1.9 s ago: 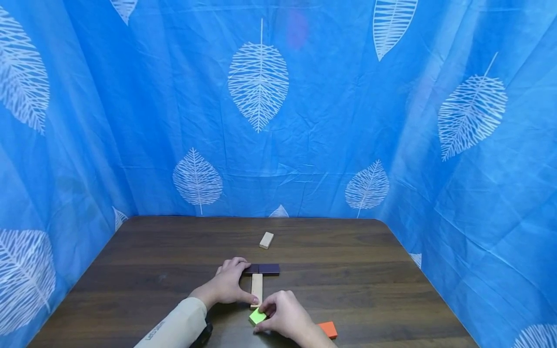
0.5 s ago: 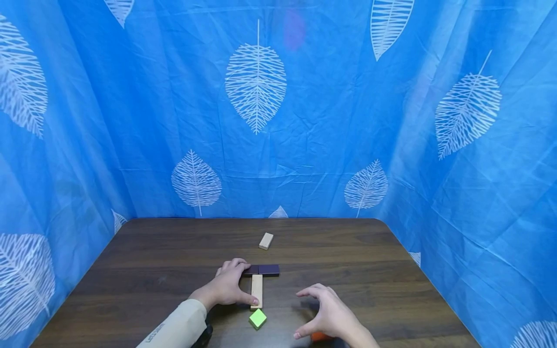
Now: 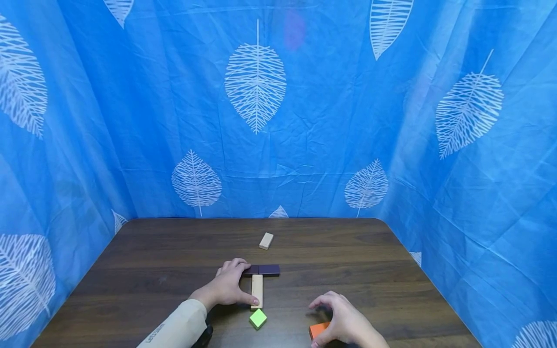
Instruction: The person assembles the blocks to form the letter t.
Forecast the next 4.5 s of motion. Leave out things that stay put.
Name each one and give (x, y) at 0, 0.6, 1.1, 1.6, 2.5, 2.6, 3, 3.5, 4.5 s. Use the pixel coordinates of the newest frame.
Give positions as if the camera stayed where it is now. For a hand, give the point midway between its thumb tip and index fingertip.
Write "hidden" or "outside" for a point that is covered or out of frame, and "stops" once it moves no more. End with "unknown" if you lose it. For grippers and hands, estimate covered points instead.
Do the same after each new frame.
orange rectangular block: (319, 331) (319, 331) (323, 333) (322, 332) (315, 326) (312, 326) (295, 331) (283, 330) (274, 330)
right hand: (313, 329) (324, 334) (326, 337) (325, 336) (319, 330) (316, 329) (299, 336) (285, 335) (276, 336)

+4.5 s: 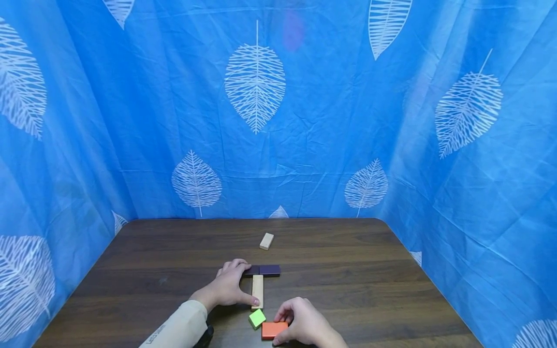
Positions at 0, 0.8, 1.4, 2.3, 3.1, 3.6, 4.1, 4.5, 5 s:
right hand: (277, 337) (276, 337) (279, 311) (278, 265) (276, 249) (274, 243) (270, 243) (270, 243) (266, 249)

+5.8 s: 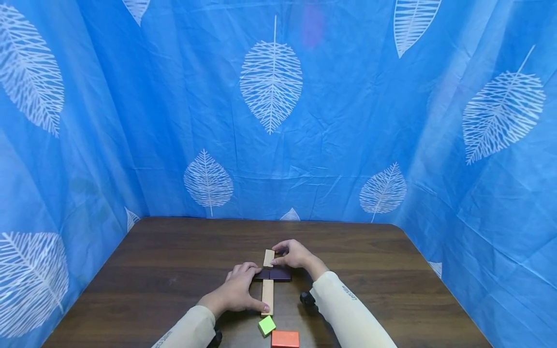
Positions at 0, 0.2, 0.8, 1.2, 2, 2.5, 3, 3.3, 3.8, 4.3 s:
right hand: (273, 259) (273, 259) (271, 261) (270, 262) (271, 263) (271, 262) (271, 262) (270, 262) (272, 260) (286, 268)

